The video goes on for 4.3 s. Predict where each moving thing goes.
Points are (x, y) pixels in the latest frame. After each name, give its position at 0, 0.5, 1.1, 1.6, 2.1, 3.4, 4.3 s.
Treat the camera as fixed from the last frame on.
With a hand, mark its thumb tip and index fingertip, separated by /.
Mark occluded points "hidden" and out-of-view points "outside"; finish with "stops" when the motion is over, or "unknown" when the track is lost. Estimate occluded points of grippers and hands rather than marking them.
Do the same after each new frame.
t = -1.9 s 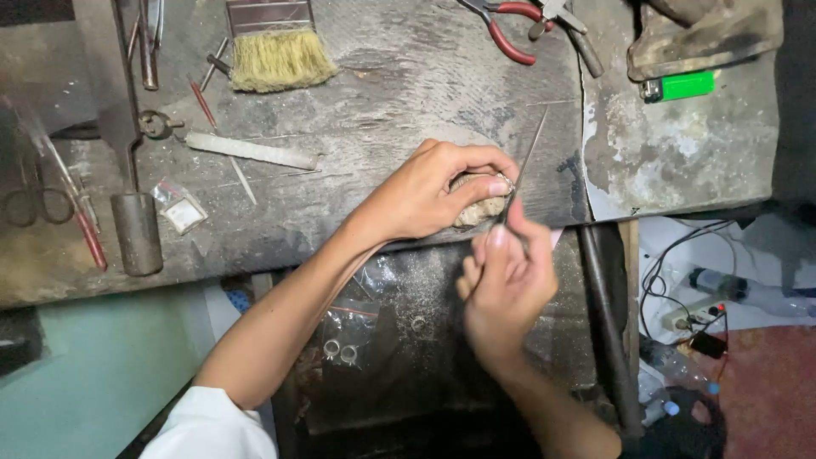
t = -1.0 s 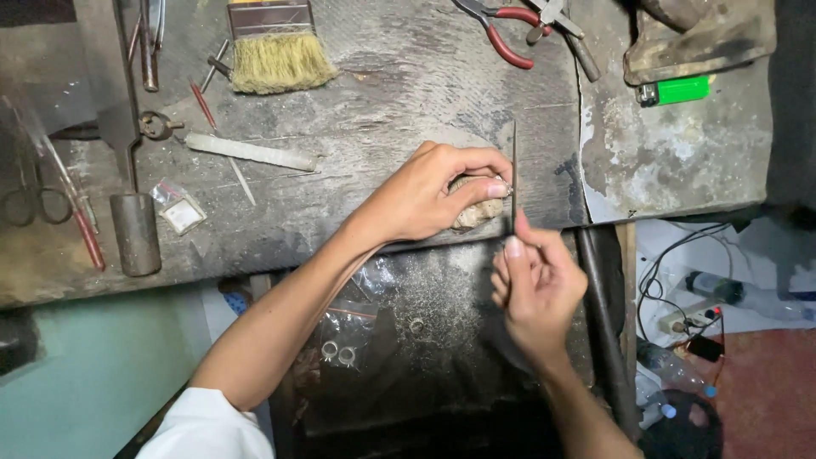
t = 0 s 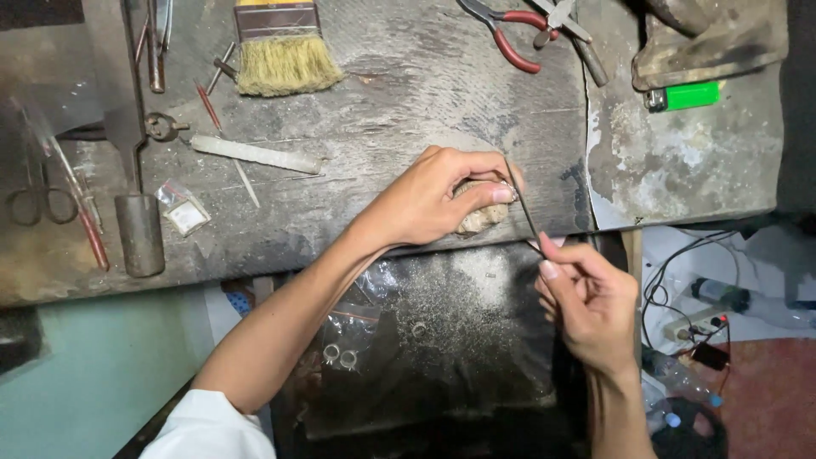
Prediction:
thin metal needle file: (524, 210) (511, 176) (514, 170) (521, 202) (517, 211) (521, 180) (525, 178)
right hand: (552, 265)/(541, 250) (529, 231)/(517, 217) (524, 226)/(516, 209) (527, 251)/(519, 236) (516, 268)/(505, 253) (508, 236)/(504, 219) (504, 230)/(507, 211)

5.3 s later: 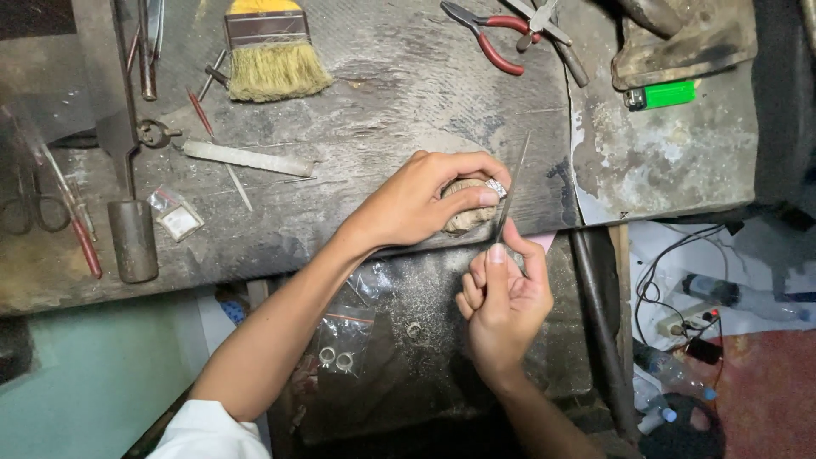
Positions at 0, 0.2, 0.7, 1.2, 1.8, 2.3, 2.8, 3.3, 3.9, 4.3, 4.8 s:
thin metal needle file: (509, 195) (508, 199) (516, 174) (517, 172) (509, 190) (509, 169) (505, 222) (501, 178) (513, 213) (512, 204) (503, 175)
right hand: (498, 251)/(501, 227) (491, 256)/(496, 232) (501, 230)/(503, 213) (498, 225)/(501, 211) (501, 244)/(498, 234) (508, 225)/(504, 215) (500, 274)/(496, 269) (515, 229)/(510, 216) (535, 262)/(523, 254) (531, 251)/(522, 239) (510, 229)/(502, 219)

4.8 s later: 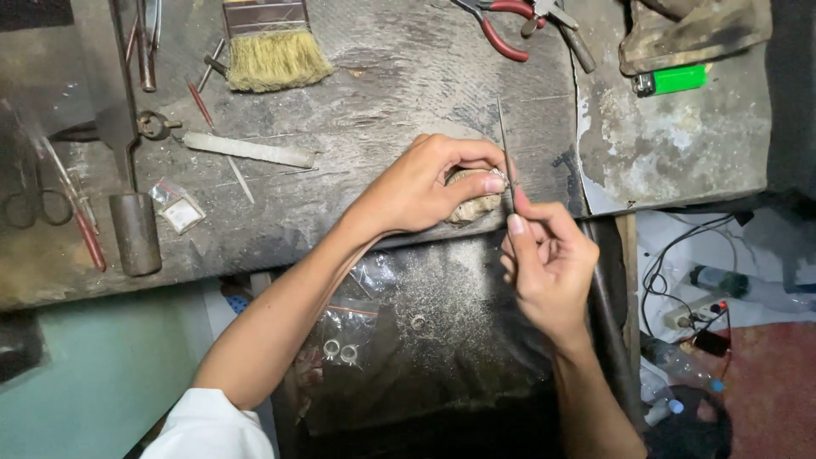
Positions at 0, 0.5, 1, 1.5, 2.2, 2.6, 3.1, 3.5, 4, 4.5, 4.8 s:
thin metal needle file: (507, 163) (511, 209) (514, 153) (507, 203) (517, 173) (506, 190) (502, 191) (504, 192) (515, 175) (519, 152) (513, 160)
right hand: (515, 218)/(507, 208) (507, 262)/(504, 254) (510, 212)/(506, 200) (495, 255)/(487, 243) (494, 229)/(496, 214) (477, 237)/(484, 228) (473, 233)/(486, 221) (471, 233)/(486, 220) (495, 236)/(496, 223) (510, 214)/(507, 204) (520, 221)/(515, 211)

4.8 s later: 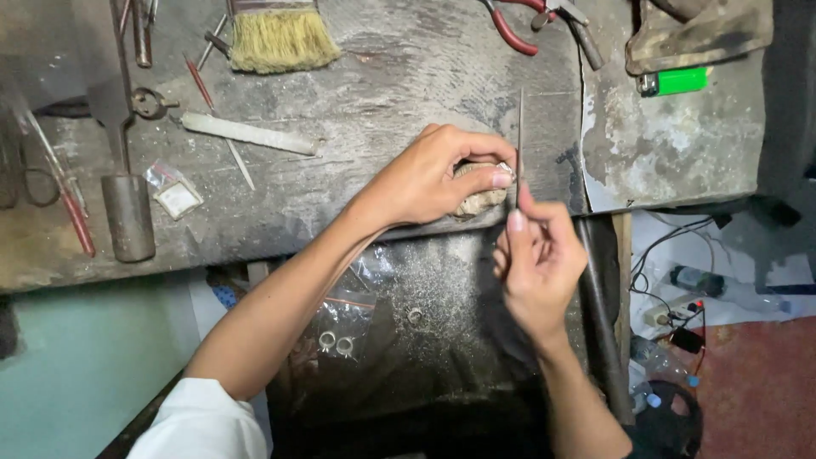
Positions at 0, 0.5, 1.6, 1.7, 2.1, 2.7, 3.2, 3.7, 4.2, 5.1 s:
thin metal needle file: (519, 156) (581, 162) (580, 164) (581, 158) (576, 163) (532, 197) (511, 188) (506, 189) (512, 172) (514, 200)
left hand: (509, 180)/(523, 171) (511, 177)/(526, 165) (515, 182)/(532, 157) (517, 180)/(530, 156) (518, 176)/(524, 158) (512, 184)/(506, 160) (492, 176)/(512, 161) (502, 171)/(511, 165) stops
right hand: (524, 217)/(519, 207) (557, 207)/(569, 181) (523, 206)/(528, 188) (524, 204)/(530, 184) (536, 213)/(537, 190) (525, 248)/(543, 210) (507, 246)/(515, 213) (497, 256)/(504, 221) (513, 234)/(510, 207) (526, 252)/(520, 225)

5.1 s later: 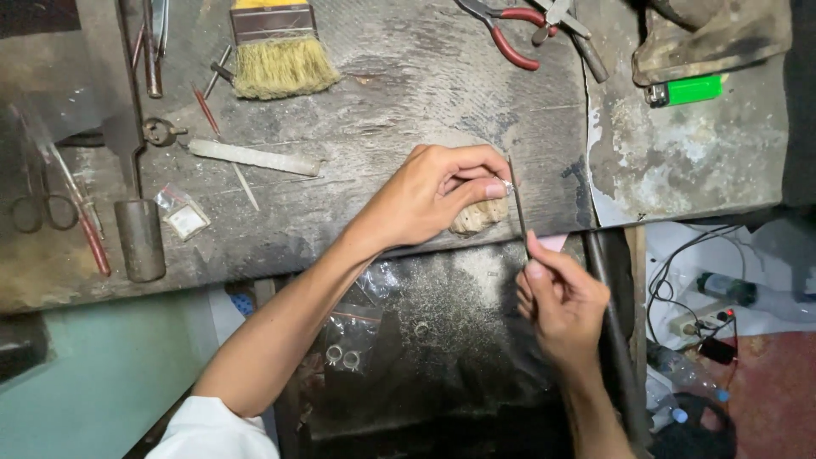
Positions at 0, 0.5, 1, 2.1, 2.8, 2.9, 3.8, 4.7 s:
thin metal needle file: (520, 214) (507, 162) (528, 222) (518, 193) (513, 174) (515, 197) (516, 167) (515, 176)
right hand: (533, 267)/(527, 239) (530, 221)/(522, 194) (553, 272)/(543, 242) (532, 246)/(527, 211) (518, 236)/(517, 200) (514, 261)/(517, 222) (520, 235)/(522, 201) (533, 226)/(530, 203)

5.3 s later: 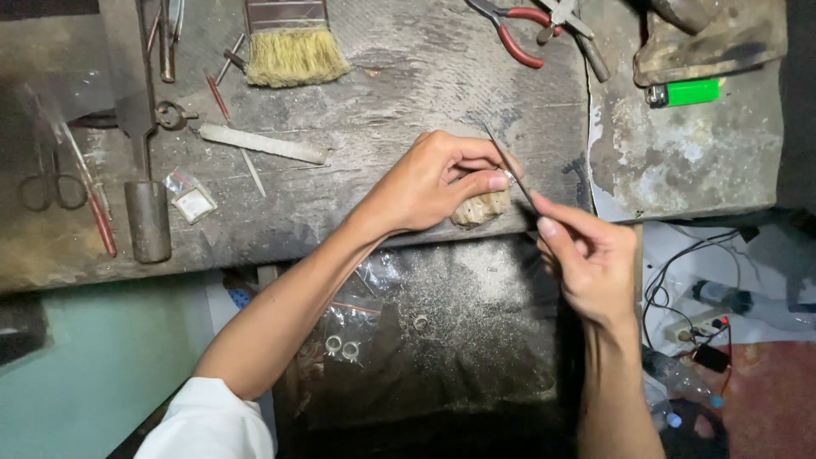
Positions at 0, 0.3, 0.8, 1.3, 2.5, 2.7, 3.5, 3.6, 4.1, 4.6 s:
thin metal needle file: (516, 179) (511, 172) (532, 199) (513, 175) (513, 159) (516, 203) (515, 194) (514, 195) (502, 207) (520, 176)
right hand: (550, 223)/(544, 198) (542, 218)/(537, 194) (564, 237)/(557, 211) (540, 225)/(533, 199) (520, 222)/(524, 187) (513, 265)/(519, 228) (497, 249)/(501, 222) (494, 248)/(498, 227) (472, 261)/(481, 241) (505, 240)/(502, 221)

